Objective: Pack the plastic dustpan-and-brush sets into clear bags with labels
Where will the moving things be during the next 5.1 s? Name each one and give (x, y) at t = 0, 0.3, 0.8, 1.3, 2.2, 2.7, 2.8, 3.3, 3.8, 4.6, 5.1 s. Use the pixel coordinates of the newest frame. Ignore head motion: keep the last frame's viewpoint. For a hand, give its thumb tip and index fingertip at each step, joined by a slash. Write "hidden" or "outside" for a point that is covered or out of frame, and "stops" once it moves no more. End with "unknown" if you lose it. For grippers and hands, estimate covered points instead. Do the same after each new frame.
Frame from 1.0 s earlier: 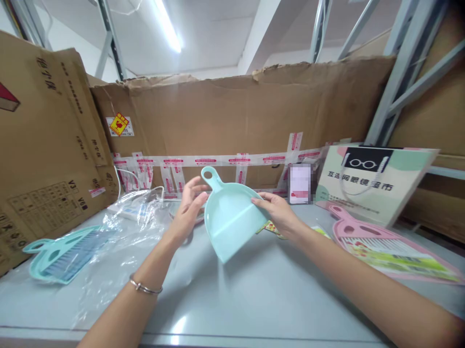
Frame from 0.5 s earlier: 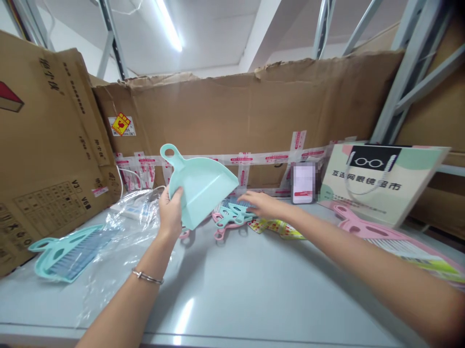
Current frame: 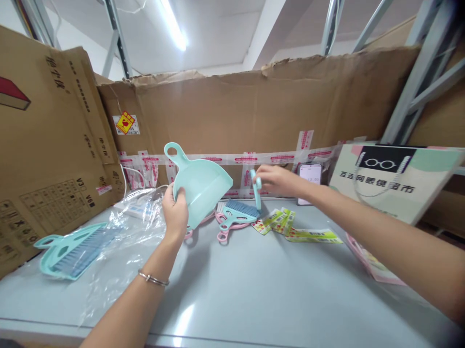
mint green dustpan: (200, 189) (213, 197) (241, 216) (247, 232) (239, 218) (232, 209) (230, 207) (228, 207) (232, 205) (254, 200) (254, 199)
mint brush with blue bristles: (256, 190) (290, 197) (238, 218) (243, 226) (238, 213) (230, 204) (228, 202) (227, 202) (230, 197) (250, 192) (250, 191)
yellow-green paper label: (270, 221) (270, 221) (270, 221) (270, 221) (270, 221) (275, 222) (279, 217) hidden (241, 221) (259, 208) (262, 205)
left hand: (184, 188)/(184, 182) (197, 193)/(199, 182) (220, 199)/(227, 196) (234, 211)/(238, 207) (223, 202)/(225, 201) (216, 198)/(215, 196) (215, 197)/(215, 197) (218, 198)/(219, 204) (232, 210)/(223, 203) (191, 198)/(186, 184) (205, 220)/(203, 212)
right hand: (257, 188)/(254, 187) (287, 176)/(291, 178) (235, 195)/(242, 188) (242, 196)/(248, 181) (283, 200)/(284, 199) (277, 215)/(286, 216) (285, 208)/(291, 210) (292, 212)/(286, 212) (250, 206)/(258, 206) (257, 207)/(262, 199) (259, 205)/(263, 197)

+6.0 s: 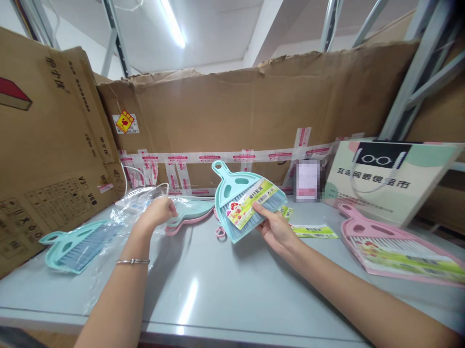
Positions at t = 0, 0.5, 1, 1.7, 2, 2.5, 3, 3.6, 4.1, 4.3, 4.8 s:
mint green dustpan: (245, 201) (243, 202) (232, 225) (240, 212) (241, 206) (236, 208) (239, 200) (232, 216) (233, 218) (232, 220) (229, 220)
mint brush with blue bristles: (239, 193) (237, 194) (224, 216) (234, 203) (236, 197) (233, 199) (237, 194) (230, 209) (230, 211) (230, 213) (226, 214)
yellow-green paper label: (250, 203) (249, 203) (237, 222) (243, 211) (247, 208) (242, 210) (242, 199) (235, 208) (236, 206) (235, 206) (229, 210)
clear plastic bag: (142, 222) (148, 212) (193, 183) (229, 181) (241, 181) (238, 184) (241, 181) (233, 189) (233, 188) (231, 188) (221, 190)
left hand: (173, 213)/(173, 216) (170, 205)/(171, 212) (195, 189)/(197, 193) (213, 193)/(206, 178) (236, 210)/(228, 197) (231, 206)/(224, 201) (214, 197)/(218, 202) (205, 190)/(204, 194) (200, 200)/(199, 205) (204, 203)/(200, 210) (196, 197)/(198, 203)
right hand: (252, 203)/(254, 196) (251, 204)/(252, 199) (239, 216)/(238, 213) (245, 210)/(246, 204) (247, 206)/(250, 203) (253, 203)/(252, 204) (256, 202)/(258, 201) (250, 204)/(249, 205) (251, 205)/(250, 205) (252, 204)/(251, 204) (246, 209)/(243, 208)

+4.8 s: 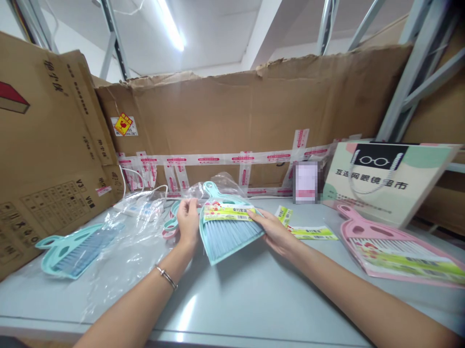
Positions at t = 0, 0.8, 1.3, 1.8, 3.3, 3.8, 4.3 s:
mint green dustpan: (228, 223) (239, 208) (239, 214) (241, 213) (228, 209) (233, 211) (249, 238)
mint brush with blue bristles: (226, 217) (238, 204) (237, 211) (241, 209) (228, 206) (232, 206) (249, 233)
yellow-green paper label: (229, 213) (242, 200) (237, 208) (238, 204) (225, 203) (228, 205) (248, 229)
clear plastic bag: (219, 194) (232, 193) (231, 203) (236, 200) (225, 202) (227, 202) (248, 228)
left hand: (195, 200)/(197, 206) (227, 212)/(220, 202) (220, 213)/(216, 212) (218, 209)/(221, 205) (201, 206)/(199, 198) (211, 207)/(213, 205) (224, 218)/(228, 219)
right hand: (245, 212)/(242, 211) (258, 201)/(263, 209) (253, 203)/(247, 209) (252, 210)/(256, 212) (256, 208)/(260, 206) (253, 210)/(256, 212) unknown

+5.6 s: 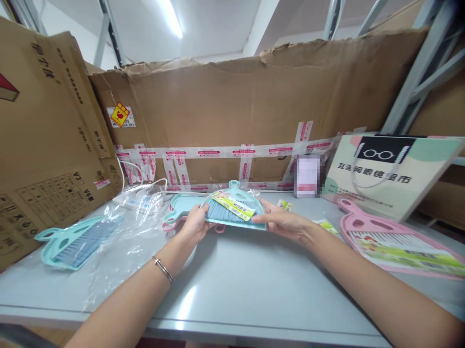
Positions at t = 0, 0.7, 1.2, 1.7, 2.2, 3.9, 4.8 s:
mint green dustpan: (235, 208) (240, 194) (238, 186) (237, 179) (233, 180) (401, 237) (401, 237)
mint brush with blue bristles: (235, 204) (239, 191) (237, 183) (236, 173) (233, 175) (393, 230) (393, 230)
yellow-green paper label: (234, 205) (240, 190) (234, 183) (236, 183) (232, 188) (402, 238) (402, 238)
clear plastic bag: (235, 204) (241, 198) (244, 191) (239, 182) (235, 185) (423, 249) (423, 249)
mint brush with blue bristles: hidden (237, 213) (237, 213) (237, 213) (237, 213) (237, 213) (230, 205)
left hand: (210, 205)/(211, 204) (217, 198)/(215, 202) (226, 207)/(220, 195) (223, 201)/(222, 202) (215, 197)/(208, 186) (219, 208)/(215, 206) (161, 164)/(163, 160)
right hand: (251, 217)/(244, 198) (254, 204)/(260, 199) (266, 220)/(260, 175) (262, 193)/(264, 185) (258, 196)/(258, 195) unknown

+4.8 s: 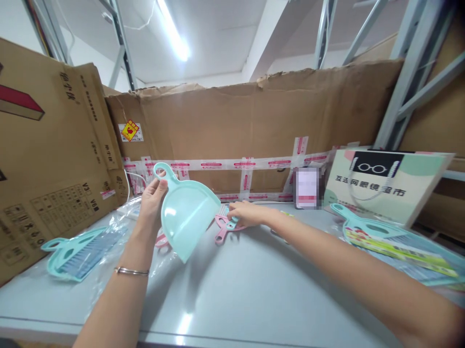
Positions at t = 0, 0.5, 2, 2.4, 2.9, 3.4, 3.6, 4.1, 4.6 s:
mint green dustpan: (187, 213) (220, 232) (249, 258) (248, 257) (238, 231) (234, 221) (233, 217) (228, 214) (228, 209)
mint brush with blue bristles: (232, 217) (272, 209) (249, 250) (247, 249) (239, 226) (234, 216) (233, 213) (227, 209) (225, 201)
yellow-green paper label: (291, 221) (291, 221) (291, 221) (291, 221) (291, 221) (285, 226) (288, 226) (291, 195) (236, 224)
left hand: (170, 177)/(171, 174) (211, 194)/(215, 188) (240, 224)/(242, 206) (242, 224)/(244, 217) (229, 215)/(228, 215) (225, 211)/(224, 209) (226, 215)/(223, 205) (220, 205)/(219, 204) (211, 198)/(220, 202)
right hand: (237, 227)/(231, 223) (258, 166)/(259, 167) (235, 214)/(231, 213) (235, 216)/(234, 217) (269, 192)/(264, 191) (284, 217)/(290, 219) (289, 218)/(292, 215) (290, 191)/(291, 192) (240, 208)/(248, 208)

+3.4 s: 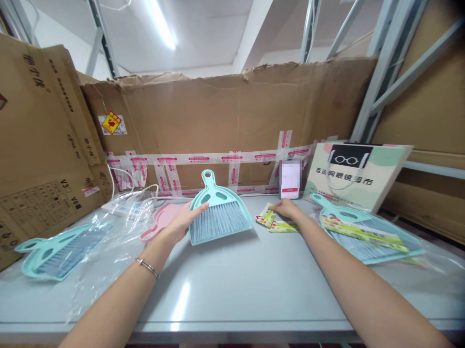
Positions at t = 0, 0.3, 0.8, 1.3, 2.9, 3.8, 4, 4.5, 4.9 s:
mint green dustpan: (219, 213) (218, 209) (213, 206) (213, 201) (230, 194) (218, 204) (220, 201) (222, 196) (211, 207)
mint brush with blue bristles: (217, 208) (216, 204) (212, 202) (210, 193) (224, 186) (210, 194) (214, 191) (217, 187) (207, 198)
yellow-green paper label: (267, 216) (270, 215) (268, 185) (208, 212) (229, 196) (228, 196) (227, 192) (232, 200) (211, 216)
clear plastic bag: (116, 245) (116, 245) (116, 245) (116, 245) (126, 229) (194, 167) (202, 165) (208, 176) (200, 187)
left hand: (210, 203)/(210, 202) (211, 208)/(209, 198) (205, 198)/(205, 198) (196, 192)/(207, 195) (129, 220)/(123, 223) (187, 190)/(196, 187) (188, 194)/(198, 191) (197, 196)/(187, 181) (202, 218)/(199, 202)
right hand: (269, 208)/(274, 209) (273, 209)/(276, 206) (273, 183)/(274, 184) (223, 201)/(232, 200) (234, 201)/(239, 197) (225, 203)/(227, 201) (226, 203)/(229, 202) (227, 204)/(230, 201) (228, 204)/(232, 206)

